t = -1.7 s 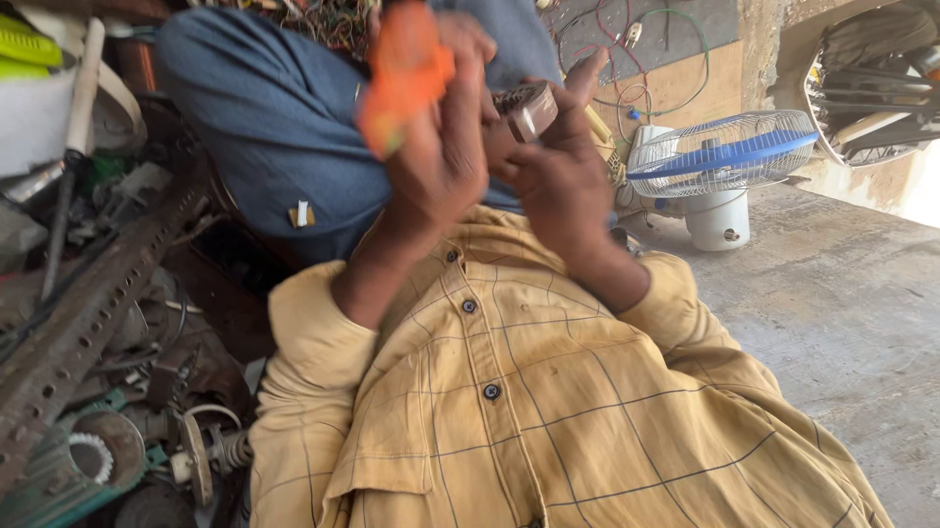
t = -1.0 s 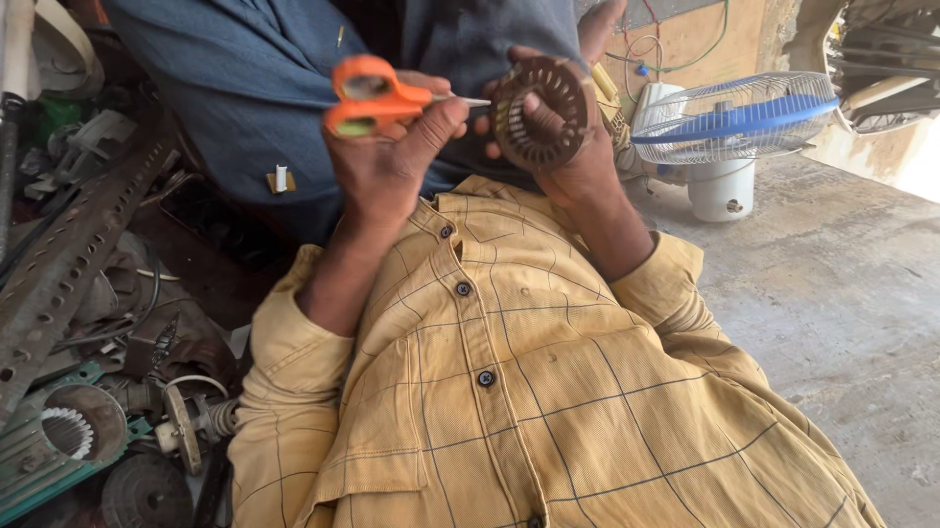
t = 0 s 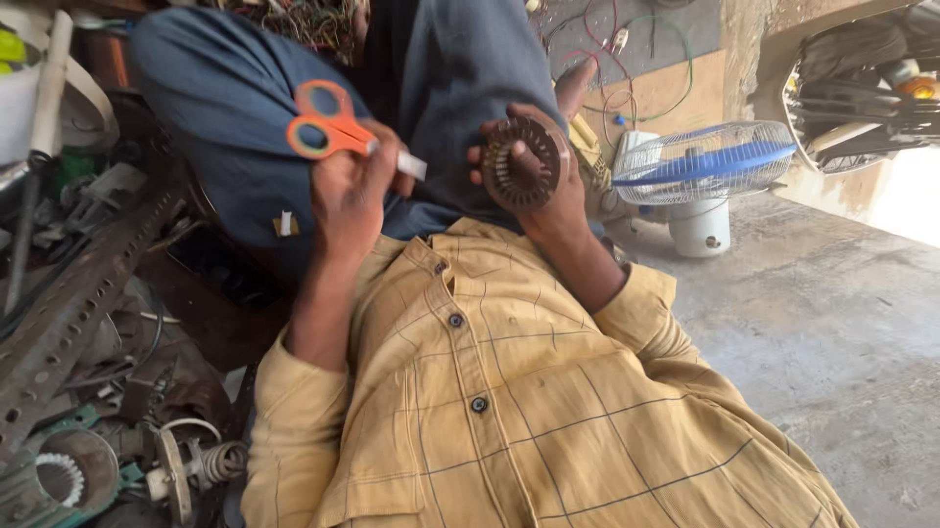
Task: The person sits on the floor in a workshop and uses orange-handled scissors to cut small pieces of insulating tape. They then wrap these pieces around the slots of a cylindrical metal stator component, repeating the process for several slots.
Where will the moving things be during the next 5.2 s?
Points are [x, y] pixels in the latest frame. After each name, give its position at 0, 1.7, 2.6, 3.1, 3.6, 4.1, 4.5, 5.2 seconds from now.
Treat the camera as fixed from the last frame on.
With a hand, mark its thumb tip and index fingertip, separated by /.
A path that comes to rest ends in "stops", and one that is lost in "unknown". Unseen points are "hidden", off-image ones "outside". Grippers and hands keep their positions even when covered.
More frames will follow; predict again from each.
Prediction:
orange-handled scissors: [350, 135] hidden hidden [462, 234] [461, 220] [444, 217] [442, 215] [489, 198]
slotted cylindrical metal stator: [523, 161] [508, 186] [458, 154] stops
small olive insulating tape piece: hidden hidden [443, 149] [416, 173] [425, 165] [423, 156] [419, 156] [415, 184]
left hand: [389, 148]/[393, 153] outside [436, 138]/[446, 119] [406, 171]/[400, 155] [419, 167]/[386, 123] [420, 157]/[379, 111] [417, 158]/[374, 113] [404, 168]/[372, 122]
right hand: [525, 144]/[519, 108] [521, 183]/[513, 136] [519, 259]/[503, 230] [503, 246]/[477, 219] [483, 261]/[457, 202] [458, 261]/[441, 200] [460, 258]/[442, 201] [498, 238]/[486, 182]

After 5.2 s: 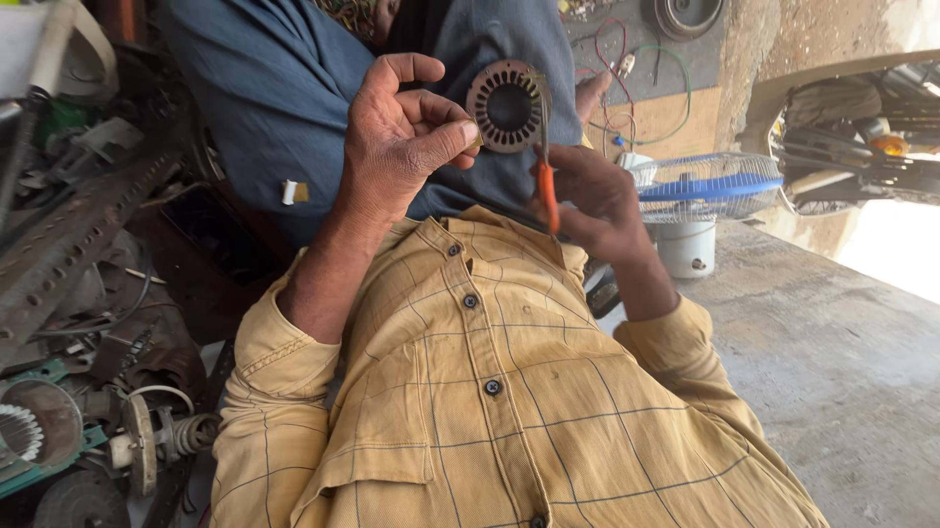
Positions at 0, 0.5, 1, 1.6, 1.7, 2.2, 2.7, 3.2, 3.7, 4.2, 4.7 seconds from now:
orange-handled scissors: [545, 167] [569, 200] [649, 240] [651, 270] stops
small olive insulating tape piece: [474, 142] hidden hidden [510, 180] [509, 179] [508, 194] [516, 192] [521, 193] [509, 184] [506, 182] [499, 191]
left hand: [469, 123]/[440, 71] [494, 146]/[496, 130] [510, 173]/[512, 144] [506, 185]/[508, 169] [498, 186]/[500, 172] [495, 203]/[498, 191] [507, 199]/[511, 187] [516, 198]/[512, 192] [505, 193]/[504, 185] [495, 184]/[498, 178] [492, 183]/[496, 182]
right hand: [543, 211]/[540, 153] [536, 235]/[530, 222] [519, 218]/[524, 195] [517, 193]/[516, 172] [511, 195]/[510, 176] [518, 205]/[518, 197] [528, 204]/[525, 196] [526, 201]/[526, 194] [520, 187]/[509, 190] [517, 185]/[506, 185] [510, 194]/[502, 192]

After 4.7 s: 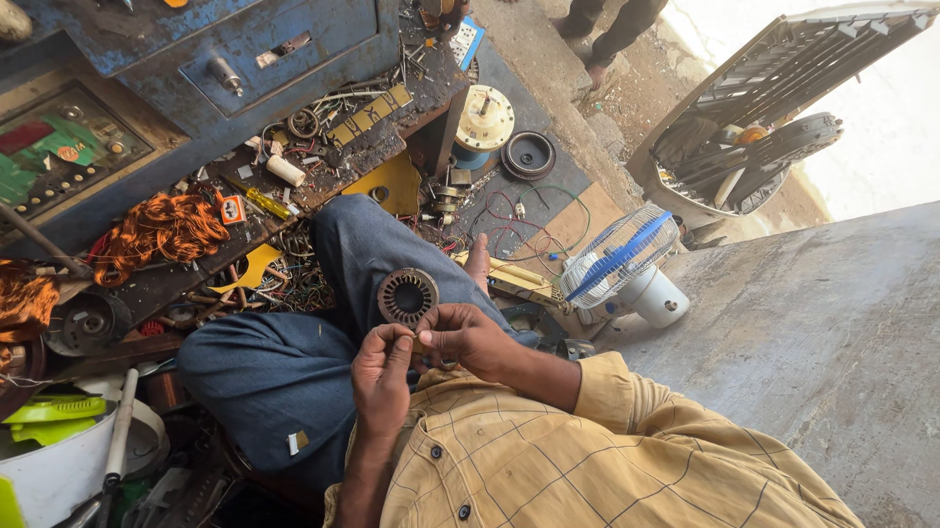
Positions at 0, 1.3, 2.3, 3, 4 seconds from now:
left hand: [407, 337]/[410, 334] [422, 345]/[419, 339] [426, 344]/[424, 337] [412, 330]/[406, 323] [395, 342]/[392, 332]
right hand: [422, 336]/[420, 337] [432, 340]/[426, 338] [438, 342]/[431, 331] [433, 320]/[430, 319] [416, 327]/[417, 321]

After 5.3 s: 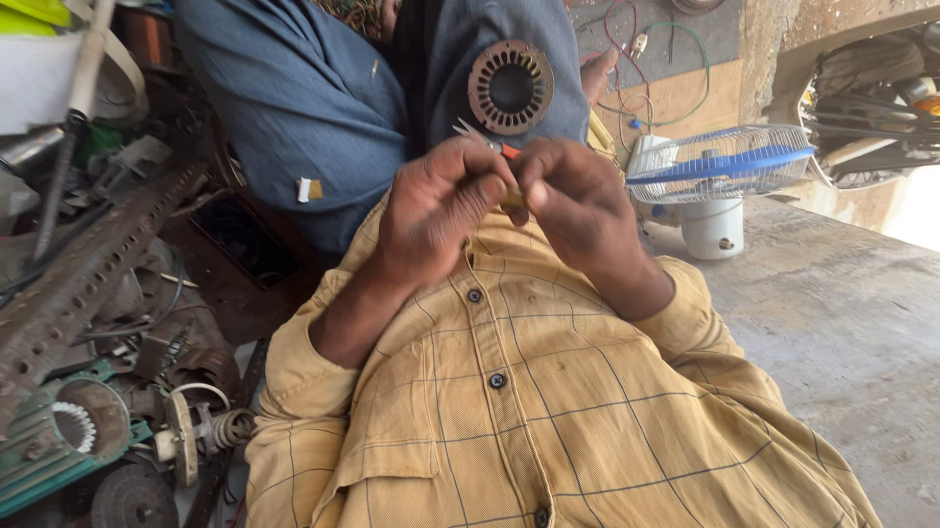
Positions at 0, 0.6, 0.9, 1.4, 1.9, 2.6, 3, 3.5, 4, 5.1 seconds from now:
orange-handled scissors: [502, 148] [502, 148] [502, 148] [502, 148] [502, 148] [502, 148] [502, 148] [502, 138] [496, 197] [485, 185]
small olive insulating tape piece: [513, 198] hidden hidden hidden [508, 218] [504, 175] [492, 160] [468, 145] [456, 132] [455, 122]
left hand: [501, 191]/[511, 188] [615, 491]/[581, 503] [638, 482]/[605, 499] [547, 475]/[571, 497] [505, 234]/[493, 212] [497, 173]/[493, 169] [483, 169]/[479, 160] [463, 147]/[461, 129] [461, 133]/[443, 109] [460, 124]/[425, 99]
right hand: [534, 192]/[526, 186] outside/[633, 503] outside/[653, 518] outside/[653, 520] [522, 218]/[529, 203] [519, 177]/[522, 160] [518, 189]/[522, 161] [519, 178]/[507, 138] [518, 244]/[485, 180] [493, 226]/[476, 169]

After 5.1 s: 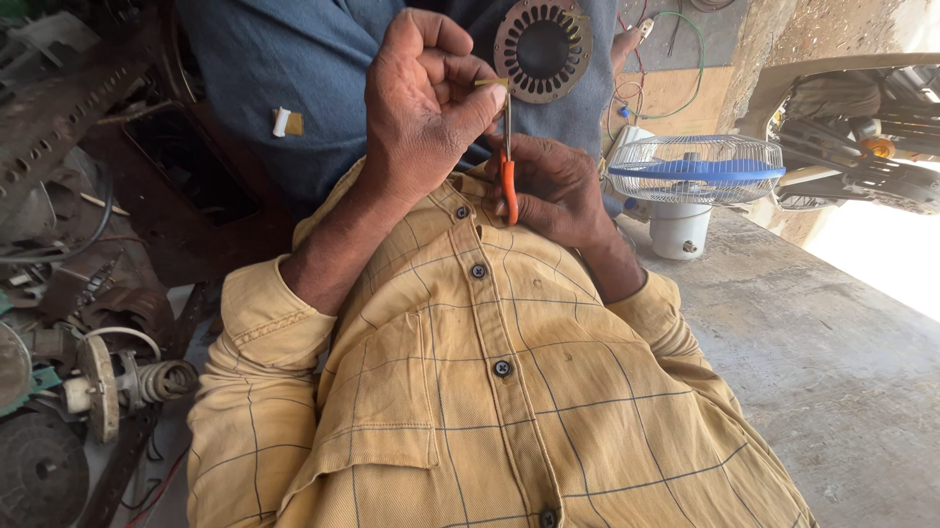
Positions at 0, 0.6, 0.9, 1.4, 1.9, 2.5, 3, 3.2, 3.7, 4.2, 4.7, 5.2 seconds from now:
orange-handled scissors: [507, 161] [508, 151] [512, 149] [516, 143] [521, 160] [558, 149] [551, 162] stops
slotted cylindrical metal stator: [543, 48] [543, 48] [543, 48] [543, 48] [543, 48] [543, 48] [543, 48] [543, 48] [543, 48] [543, 48] [543, 48] [536, 109]
small olive insulating tape piece: [492, 82] [490, 83] [495, 95] [499, 95] [503, 102] [497, 112] [532, 164] [539, 166] [531, 160] [559, 179] [519, 148] [482, 119]
left hand: [497, 86]/[464, 46] [494, 86]/[462, 50] [499, 93]/[468, 60] [502, 99]/[476, 57] [507, 103]/[484, 59] [502, 120]/[503, 90] [523, 160]/[524, 135] [530, 167]/[531, 147] [508, 163]/[511, 151] [545, 189]/[555, 178] [546, 191]/[559, 164] [476, 127]/[479, 110]
right hand: [504, 208]/[496, 140] [497, 199]/[495, 137] [496, 194]/[498, 131] [498, 187]/[503, 125] [509, 205]/[518, 132] [547, 193]/[560, 132] [546, 171]/[547, 157] [547, 175]/[550, 164] [553, 176]/[556, 164] [559, 185]/[557, 168] [561, 204]/[560, 192] [505, 172]/[554, 64]

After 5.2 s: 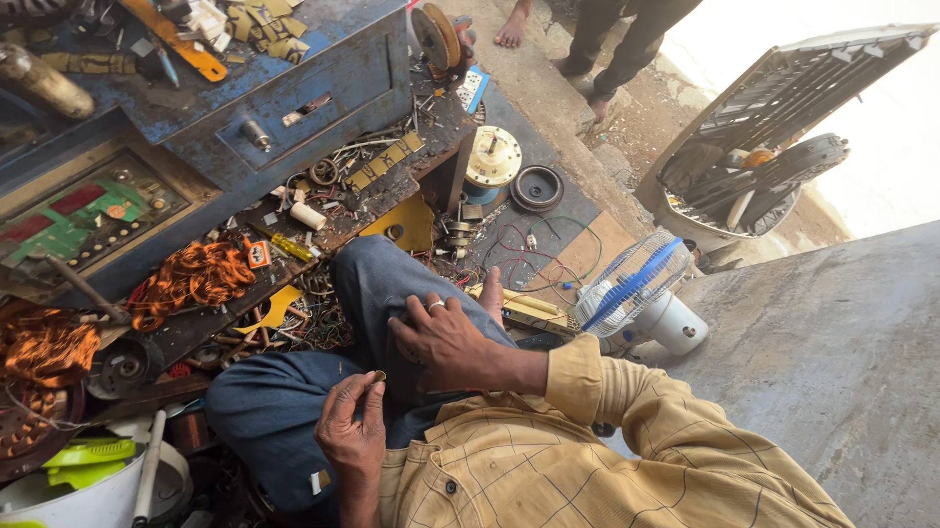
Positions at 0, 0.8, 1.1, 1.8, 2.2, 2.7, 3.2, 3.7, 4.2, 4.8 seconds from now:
slotted cylindrical metal stator: [416, 337] [430, 296] [420, 313] [403, 318] [408, 312] [404, 316] [397, 320] [402, 315] [405, 317] [408, 309]
small olive insulating tape piece: [379, 375] [386, 353] [386, 342] [382, 326] [380, 328] [383, 330] [380, 326] [376, 335] [384, 335] [384, 328]
left hand: [380, 382]/[373, 374] [379, 359]/[370, 357] [384, 348]/[377, 346] [384, 341]/[379, 335] [376, 342]/[368, 329] [378, 336]/[374, 335] [378, 338]/[377, 334] [375, 341]/[366, 338] [379, 338]/[373, 339] [383, 351]/[369, 341]
right hand: [423, 385]/[395, 318] [457, 287]/[408, 265] [437, 317]/[398, 282] [420, 337]/[386, 291] [424, 325]/[393, 281] [420, 332]/[385, 286] [413, 340]/[381, 293] [418, 333]/[383, 287] [420, 331]/[383, 289] [422, 325]/[391, 281]

